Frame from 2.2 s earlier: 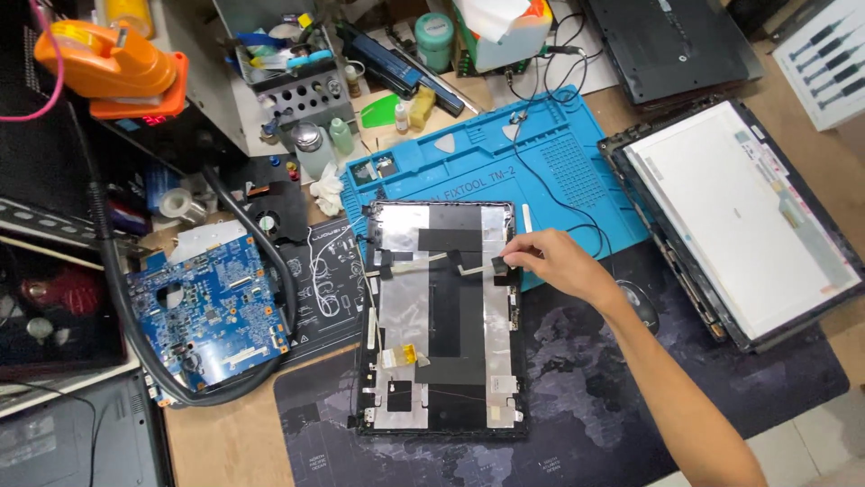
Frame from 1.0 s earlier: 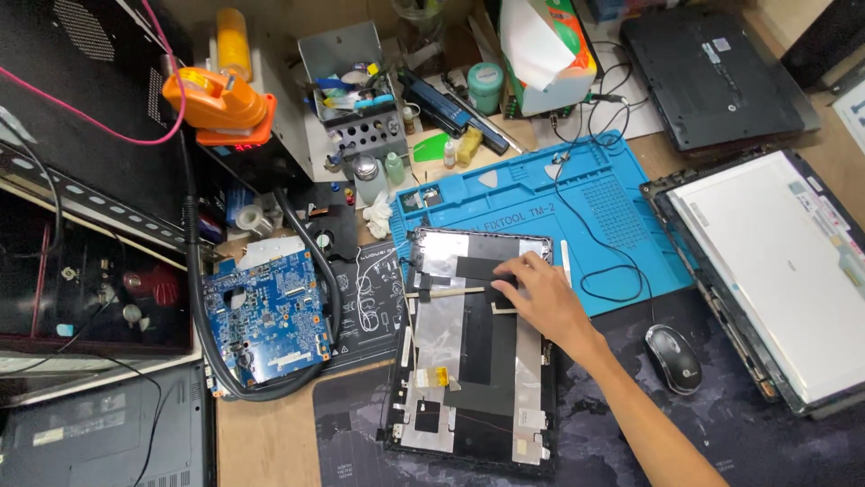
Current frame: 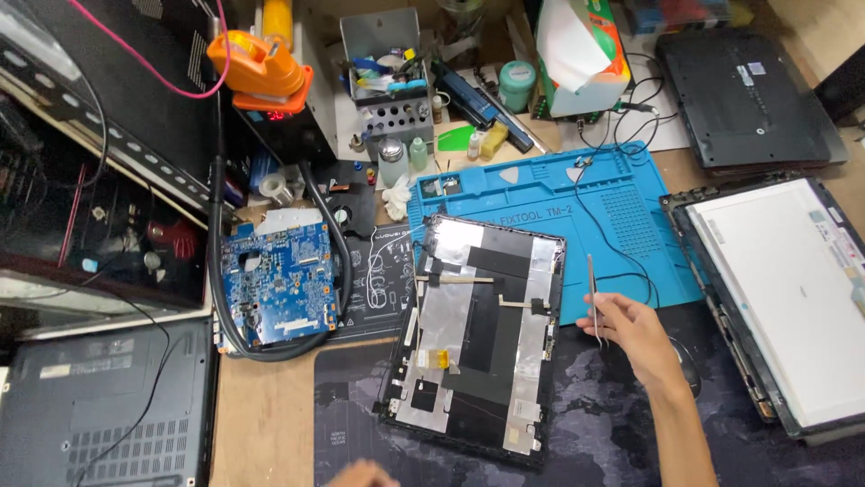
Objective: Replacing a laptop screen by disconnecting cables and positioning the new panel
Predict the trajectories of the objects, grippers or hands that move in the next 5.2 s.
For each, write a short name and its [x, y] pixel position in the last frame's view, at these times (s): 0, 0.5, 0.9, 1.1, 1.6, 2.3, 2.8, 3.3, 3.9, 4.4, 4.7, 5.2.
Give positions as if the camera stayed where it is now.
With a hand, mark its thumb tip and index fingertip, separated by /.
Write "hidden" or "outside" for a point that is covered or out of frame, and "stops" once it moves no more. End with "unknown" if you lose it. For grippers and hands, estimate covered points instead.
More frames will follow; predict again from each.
black laptop lid with silver foil lining: [477, 333] [480, 336] [457, 318] stops
curved metal tweezers: [593, 300] [576, 305] [536, 270] [568, 254] [576, 267] [573, 258] [564, 261] [560, 261] [569, 265] stops
right hand: [597, 297]/[583, 302] [579, 298]/[565, 299] [539, 269]/[529, 273] [566, 258]/[566, 256] [565, 270]/[564, 264] [560, 263]/[564, 255] [553, 264]/[554, 256] [549, 266]/[550, 258] [557, 268]/[561, 262] [556, 269]/[560, 264] stops

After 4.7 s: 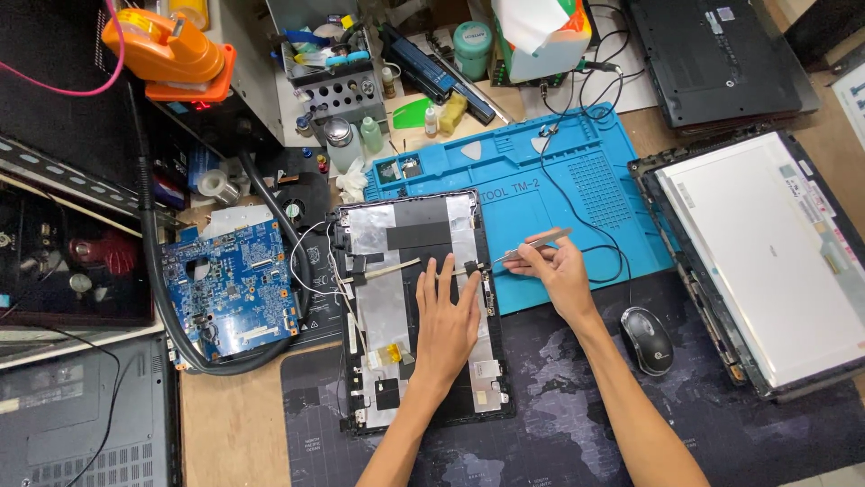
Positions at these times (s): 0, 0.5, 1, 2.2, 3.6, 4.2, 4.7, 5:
curved metal tweezers: [532, 245] [535, 250] [534, 251] [531, 238] [533, 246] [537, 247] [546, 239] [528, 267]
left hand: [472, 298]/[477, 274] [472, 298]/[477, 275] [472, 298]/[479, 275] [473, 296]/[477, 276] [475, 296]/[482, 279] [482, 276]/[479, 276] stops
right hand: [521, 249]/[525, 243] [521, 252]/[525, 249] [521, 253]/[526, 249] [523, 243]/[523, 236] [522, 248]/[523, 249] [524, 248]/[524, 247] [532, 241]/[525, 242] [510, 259]/[513, 264]

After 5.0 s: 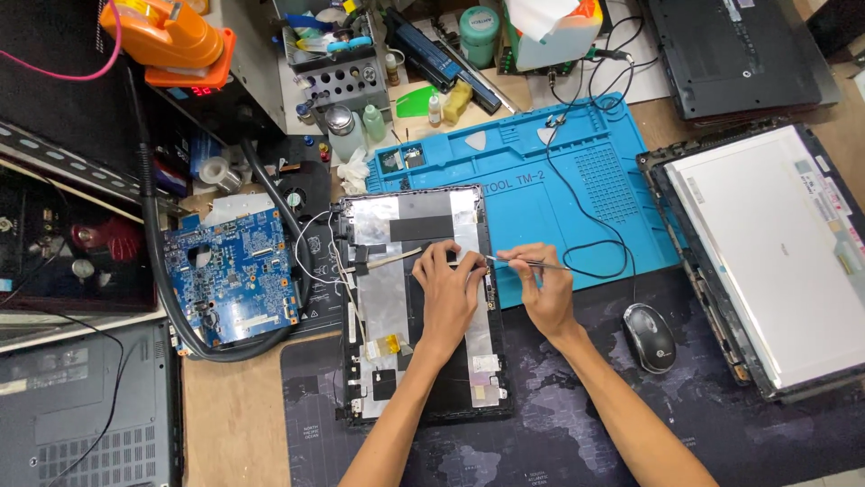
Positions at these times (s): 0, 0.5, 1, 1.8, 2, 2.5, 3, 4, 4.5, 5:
curved metal tweezers: [530, 262] [521, 269] [523, 264] [538, 227] [528, 216] [439, 216] [412, 228] [445, 213] [463, 201] [523, 224]
left hand: [484, 268]/[479, 271] [484, 268]/[479, 271] [483, 270]/[478, 271] [474, 307]/[455, 274] [474, 301]/[450, 261] [398, 288]/[390, 271] [346, 282]/[336, 276] [373, 281]/[354, 277] [347, 271]/[341, 276] [432, 288]/[423, 270]
right hand: [512, 254]/[514, 259] [506, 261]/[503, 267] [512, 259]/[512, 261] [523, 232]/[530, 223] [515, 222]/[522, 211] [426, 227]/[429, 213] [400, 241]/[399, 230] [433, 225]/[435, 214] [446, 210]/[451, 195] [506, 229]/[512, 220]

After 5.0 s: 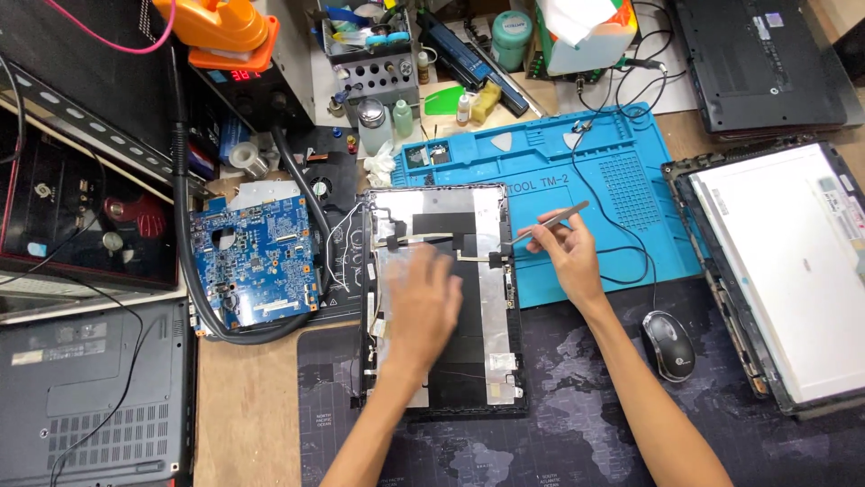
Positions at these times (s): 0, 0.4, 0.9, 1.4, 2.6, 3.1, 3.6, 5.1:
curved metal tweezers: [550, 223] [548, 227] [549, 227] [554, 226] [555, 226] [554, 226] [553, 226] [449, 265]
left hand: [455, 282]/[448, 263] [506, 296]/[490, 264] [510, 297]/[493, 262] [510, 299]/[503, 265] [510, 296]/[500, 261] [508, 300]/[498, 261] [490, 284]/[463, 247] [383, 249]/[369, 251]
right hand: [534, 227]/[539, 219] [533, 231]/[538, 224] [534, 231]/[539, 225] [538, 229]/[542, 224] [540, 228]/[547, 221] [539, 228]/[545, 220] [541, 228]/[546, 221] [453, 266]/[436, 251]

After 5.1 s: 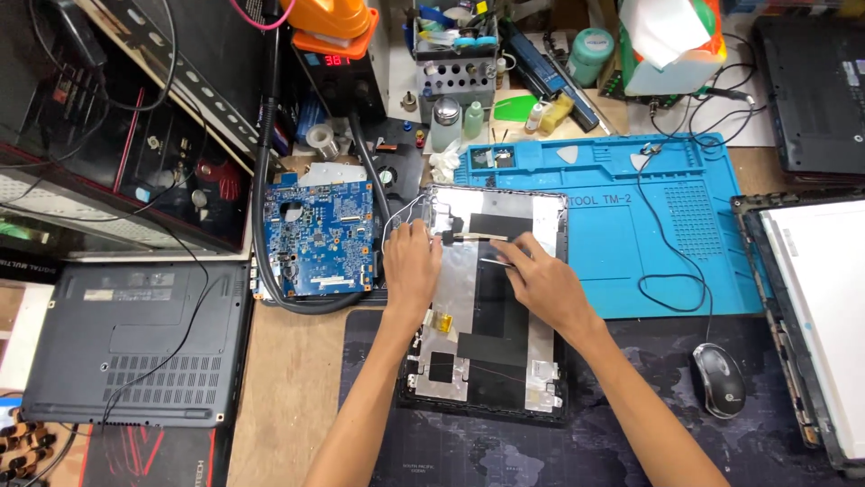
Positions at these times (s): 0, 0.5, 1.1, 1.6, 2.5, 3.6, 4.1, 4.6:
curved metal tweezers: [507, 265] [492, 263] [477, 263] [478, 261] [497, 269] [501, 272] [493, 267] [491, 267]
left hand: [439, 242]/[426, 242] [439, 237]/[431, 240] [439, 226]/[435, 217] [432, 224]/[425, 206] [433, 226]/[436, 220] [433, 220]/[429, 208] [439, 227]/[430, 207] [446, 226]/[431, 208]
right hand: [511, 267]/[496, 250] [502, 267]/[481, 246] [487, 265]/[466, 244] [489, 262]/[467, 242] [510, 268]/[495, 240] [509, 270]/[477, 240] [495, 268]/[461, 232] [488, 260]/[460, 231]

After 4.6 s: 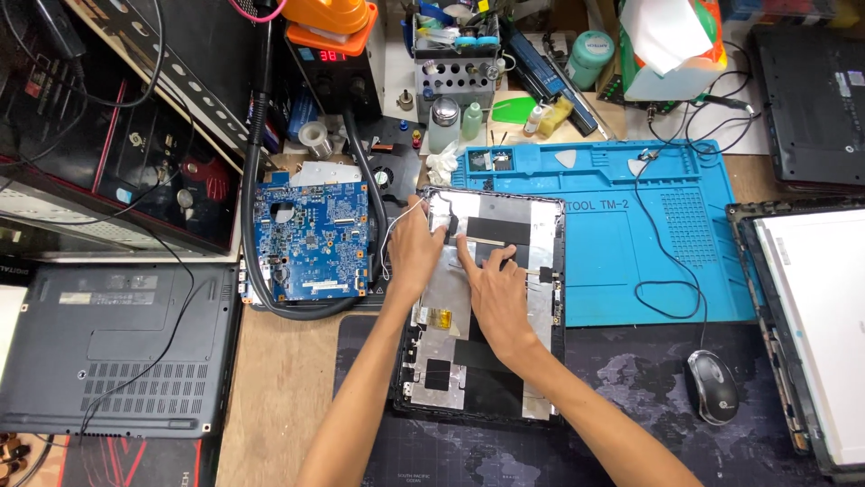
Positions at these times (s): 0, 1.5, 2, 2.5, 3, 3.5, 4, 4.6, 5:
black laptop lid with silver foil lining: [484, 304] [488, 307] [491, 307] [512, 312] [520, 335] [519, 340] stops
curved metal tweezers: [489, 272] [485, 277] [586, 305] [609, 373] [603, 419] [576, 265] [557, 253] [533, 267] [521, 270]
left hand: [443, 229]/[427, 210] [436, 234]/[418, 219] [444, 254]/[426, 230] [468, 242]/[499, 193] [520, 250]/[546, 231] [472, 277]/[480, 267] [498, 271]/[493, 269] [495, 265]/[490, 266] [496, 264]/[489, 266]
right hand: [486, 265]/[458, 235] [490, 274]/[466, 244] [576, 303]/[573, 281] [591, 373]/[572, 367] [574, 409]/[560, 422] [562, 272]/[561, 264] [549, 259]/[551, 257] [536, 273]/[522, 266] [532, 277]/[519, 271]

